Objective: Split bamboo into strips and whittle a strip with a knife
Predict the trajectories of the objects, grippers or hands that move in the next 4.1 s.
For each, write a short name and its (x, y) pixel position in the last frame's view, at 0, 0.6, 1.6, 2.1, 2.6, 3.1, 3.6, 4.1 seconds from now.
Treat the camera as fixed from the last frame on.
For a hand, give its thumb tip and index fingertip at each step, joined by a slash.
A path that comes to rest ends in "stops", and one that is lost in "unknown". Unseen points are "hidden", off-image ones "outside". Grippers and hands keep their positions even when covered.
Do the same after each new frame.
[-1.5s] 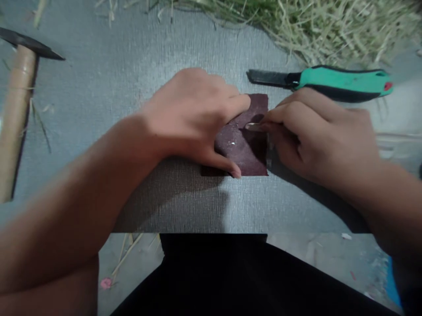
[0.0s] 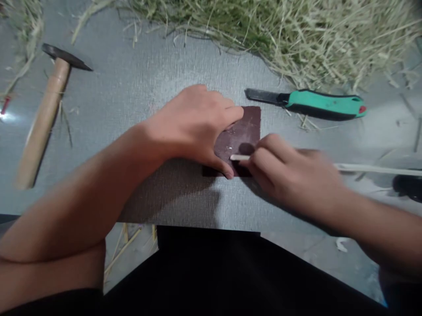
thin pale bamboo strip: (343, 167) (355, 146) (376, 141) (310, 112) (307, 108) (307, 110) (307, 111) (312, 114)
maroon sandpaper square: (233, 142) (233, 143) (233, 141) (236, 151) stops
left hand: (236, 166)/(226, 130) (231, 177)/(223, 129) (233, 168)/(221, 130) (242, 130)/(220, 133) (239, 127)/(218, 133) (239, 127)/(220, 132) (241, 127)/(222, 133) (246, 129)/(224, 133)
right hand: (253, 158)/(267, 153) (260, 150)/(270, 150) (262, 149)/(261, 146) outside outside outside outside outside

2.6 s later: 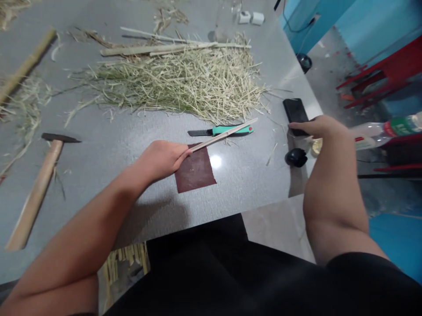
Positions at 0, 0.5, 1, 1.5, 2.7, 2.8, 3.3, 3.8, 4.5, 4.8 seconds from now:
thin pale bamboo strip: (223, 135) (223, 136) (224, 136) (226, 138) (255, 140) (259, 139) (259, 141) (252, 130) (251, 136) (244, 136)
maroon sandpaper square: (194, 169) (194, 169) (194, 169) (194, 169) (193, 166) (194, 166) (194, 165) (193, 166) (191, 161) (189, 160)
left hand: (190, 153)/(181, 160) (190, 154)/(182, 159) (191, 153)/(183, 159) (193, 154)/(184, 159) (195, 175)/(180, 157) (196, 174)/(180, 157) (196, 176)/(178, 157) (196, 176)/(178, 156) (194, 172)/(178, 152) (194, 167)/(177, 153)
right hand: (288, 127)/(306, 130) (296, 123)/(302, 114) (297, 122)/(305, 112) (291, 100)/(313, 84) (211, 151)/(216, 150) (211, 150)/(218, 149) (210, 152)/(220, 154) (210, 152)/(217, 148) (208, 145)/(212, 143) (212, 139)/(216, 136)

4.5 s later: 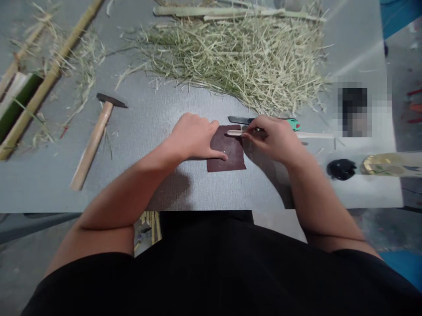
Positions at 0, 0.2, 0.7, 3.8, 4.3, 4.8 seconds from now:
thin pale bamboo strip: (297, 134) (287, 134) (289, 128) (257, 35) stops
short green bamboo section: (17, 104) (17, 104) (17, 104) outside outside (93, 162)
left hand: (228, 160)/(213, 136) (229, 155)/(212, 137) (230, 133)/(213, 134) outside/(5, 132) outside (108, 185)/(110, 180)
right hand: (249, 135)/(251, 134) (256, 130)/(258, 127) (246, 135)/(250, 131) unknown

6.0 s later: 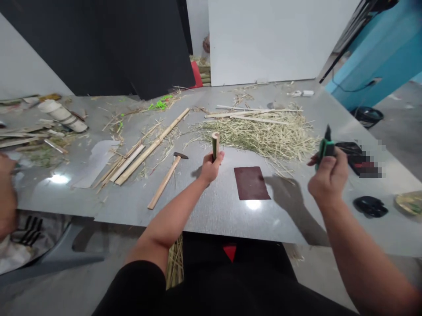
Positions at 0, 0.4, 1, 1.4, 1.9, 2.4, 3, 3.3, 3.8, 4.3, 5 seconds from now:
green and black utility knife: hidden (258, 130) (232, 139) (231, 141) (230, 142) (231, 141) (232, 147) stops
wooden-handled hammer: (166, 180) (166, 180) (166, 180) (166, 180) (166, 180) (166, 180) (166, 180) (168, 177) (150, 141) (177, 153) (177, 152)

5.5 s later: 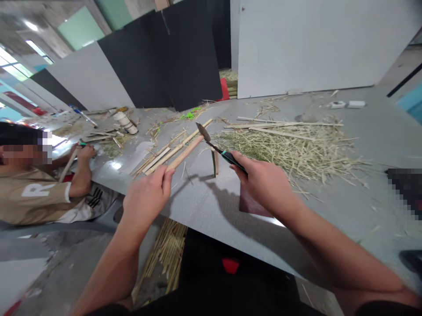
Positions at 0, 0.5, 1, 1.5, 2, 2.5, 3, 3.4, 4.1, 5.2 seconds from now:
green and black utility knife: (229, 158) (228, 158) (229, 158) (229, 160) (229, 161) (228, 160) (227, 161) (228, 162) (227, 164) (228, 167)
wooden-handled hammer: (183, 156) (180, 160) (178, 151) (188, 159) (188, 165) (175, 151) (185, 160) (187, 164) (182, 163) (192, 171)
left hand: (170, 173)/(163, 179) (171, 175)/(167, 177) (170, 172)/(165, 173) (174, 175)/(169, 177) (174, 178)/(169, 180) (169, 171)/(167, 173) (176, 174)/(170, 178) (178, 176)/(172, 179) (177, 176)/(173, 179) (183, 177)/(179, 180)
right hand: (234, 167)/(231, 154) (234, 166)/(231, 154) (234, 167)/(231, 155) (233, 168)/(231, 157) (233, 168)/(231, 158) (233, 168)/(232, 159) (233, 169)/(232, 160) (233, 169)/(231, 161) (232, 170)/(231, 163) (232, 173)/(233, 170)

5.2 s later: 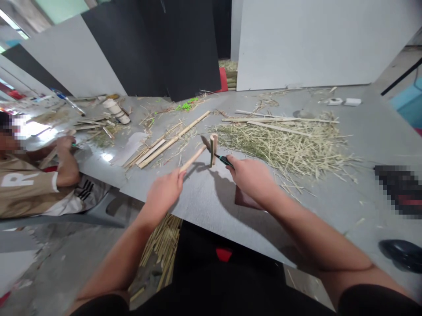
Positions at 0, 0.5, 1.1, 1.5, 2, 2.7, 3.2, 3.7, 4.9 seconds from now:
wooden-handled hammer: (189, 162) (184, 159) (192, 174) (195, 170) (187, 156) (193, 161) stops
left hand: (178, 169)/(175, 173) (181, 171)/(177, 174) (188, 179)/(186, 186) (187, 177)/(183, 182) (185, 168)/(184, 172) (185, 171)/(183, 174) (186, 169)/(183, 173) (185, 165)/(182, 168) (189, 168)/(186, 172)

